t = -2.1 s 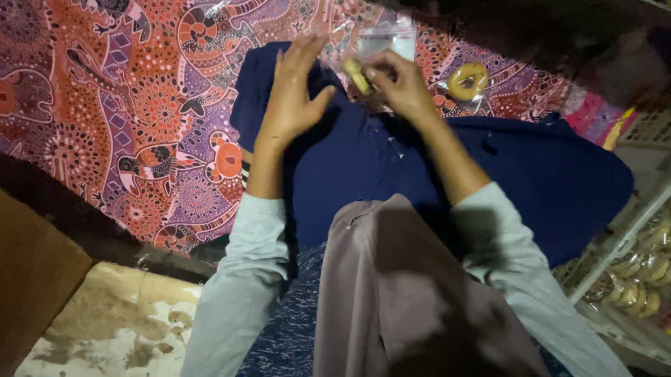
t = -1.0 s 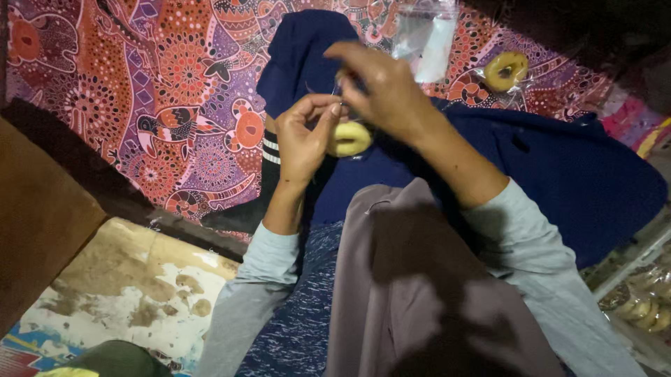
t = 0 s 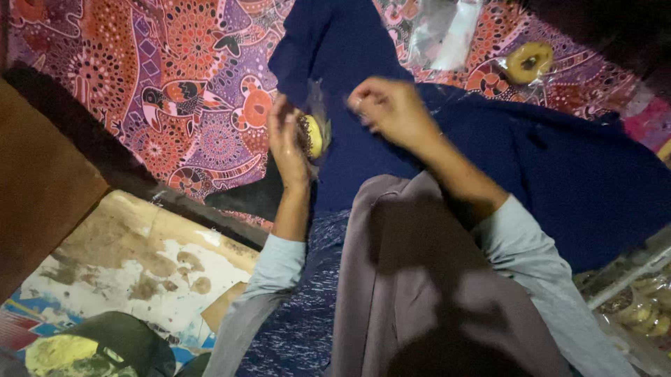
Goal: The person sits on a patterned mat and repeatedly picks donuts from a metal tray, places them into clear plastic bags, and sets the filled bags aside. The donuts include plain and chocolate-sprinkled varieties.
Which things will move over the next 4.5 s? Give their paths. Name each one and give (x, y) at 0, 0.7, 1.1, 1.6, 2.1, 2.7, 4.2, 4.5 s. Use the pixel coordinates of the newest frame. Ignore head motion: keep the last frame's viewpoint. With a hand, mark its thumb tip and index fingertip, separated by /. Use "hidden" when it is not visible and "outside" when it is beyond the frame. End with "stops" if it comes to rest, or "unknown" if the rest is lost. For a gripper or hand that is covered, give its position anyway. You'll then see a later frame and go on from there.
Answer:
bagged chocolate-sprinkled donut: (309, 135) (331, 175) (331, 162) (333, 129) (338, 127) (343, 131) (499, 70) (534, 86)
left hand: (291, 119)/(282, 99) (333, 149)/(321, 146) (325, 136)/(324, 138) (287, 112)/(304, 106) (298, 109)/(310, 116) (312, 111)/(316, 114) (504, 70)/(492, 67) (523, 114)/(543, 79)
right hand: (359, 100)/(357, 100) (334, 119)/(342, 114) (335, 82)/(334, 80) (361, 98)/(359, 99) (359, 93)/(358, 97) (353, 99)/(352, 101) (527, 60)/(554, 58) (574, 78)/(581, 67)

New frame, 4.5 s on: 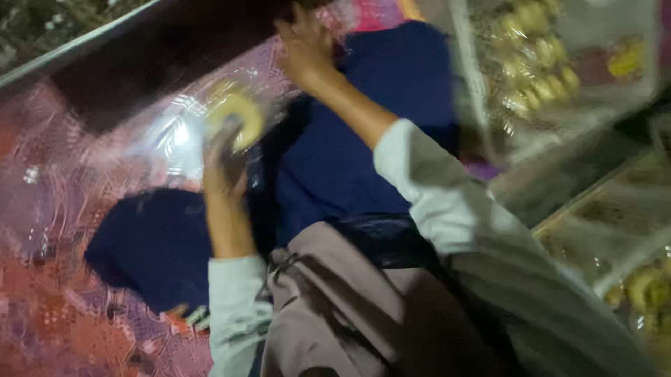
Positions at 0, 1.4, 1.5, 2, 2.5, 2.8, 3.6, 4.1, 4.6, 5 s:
clear plastic bag: hidden (175, 144) (173, 135) (134, 139) (175, 155) (161, 157) (152, 74) (130, 81) (65, 110) (105, 206)
chocolate-sprinkled donut: hidden hidden hidden hidden hidden hidden hidden outside (82, 113) (100, 205)
left hand: (255, 134)/(232, 107) (142, 123)/(138, 123) (146, 122)/(140, 120) (145, 147)/(92, 144) (170, 149)/(168, 140) (152, 143)/(147, 140) (115, 80)/(105, 73) (101, 87)/(100, 79) (83, 151)/(8, 151) (102, 221)/(89, 221)
right hand: (274, 53)/(273, 38) (253, 102)/(241, 80) (181, 121)/(160, 95) (155, 103)/(140, 92) (175, 131)/(162, 123) (151, 146)/(134, 135) outside outside (122, 141)/(86, 73) (135, 216)/(96, 162)

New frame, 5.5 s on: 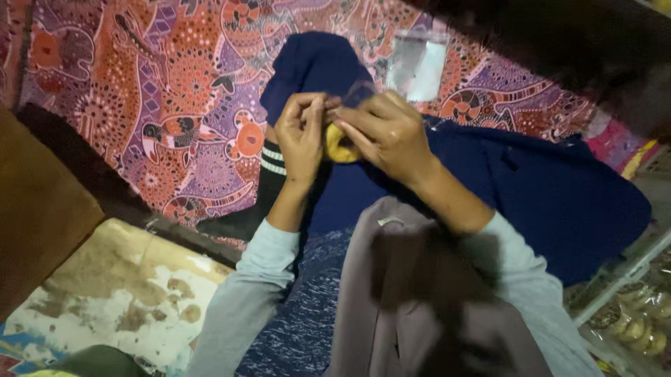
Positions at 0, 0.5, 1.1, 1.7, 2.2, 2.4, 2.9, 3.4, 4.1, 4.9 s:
clear plastic bag: (345, 128) (337, 121) (343, 126) (366, 103) (483, 87) (492, 89) stops
chocolate-sprinkled donut: (341, 142) (335, 134) (343, 139) (366, 100) (483, 89) (494, 89) stops
clear plastic bag: hidden hidden hidden hidden (412, 66) (412, 70) (426, 41) (402, 63) (452, 44) (529, 40)
left hand: (318, 105)/(325, 104) (314, 111)/(321, 103) (300, 114)/(316, 113) (327, 114)/(326, 122) (399, 51)/(404, 25) (395, 54)/(403, 48) (418, 27)/(402, 4) (391, 67)/(393, 60) (449, 23)/outside (513, 73)/(528, 51)
right hand: (344, 126)/(341, 115) (404, 89)/(402, 67) (364, 99)/(353, 106) (395, 109)/(388, 113) (499, 74)/(507, 64) (481, 57)/(486, 48) (463, 46)/(462, 42) (491, 62)/(497, 56) (473, 50)/(473, 43) (513, 65)/(556, 18)

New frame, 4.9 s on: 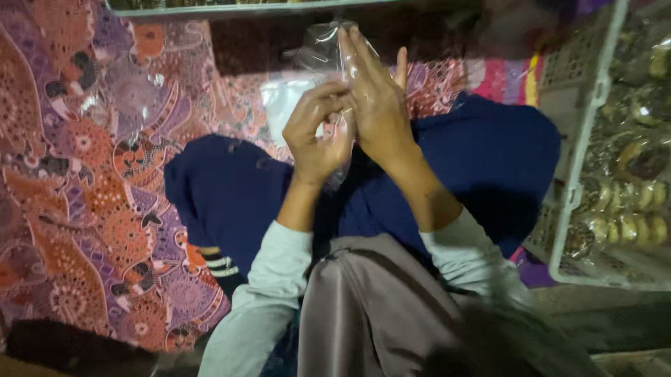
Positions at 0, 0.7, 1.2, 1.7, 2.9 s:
clear plastic bag: (330, 79) (316, 46) (320, 43) (288, 135) (251, 196)
chocolate-sprinkled donut: hidden outside (329, 47) (288, 135) (254, 202)
left hand: (338, 107)/(330, 91) (273, 28)/(293, 24) (327, 71)/(308, 37) (323, 181)/(308, 158) (241, 217)/(213, 211)
right hand: (339, 98)/(342, 51) outside (333, 76)/(345, 24) (307, 150)/(292, 109) (278, 210)/(264, 179)

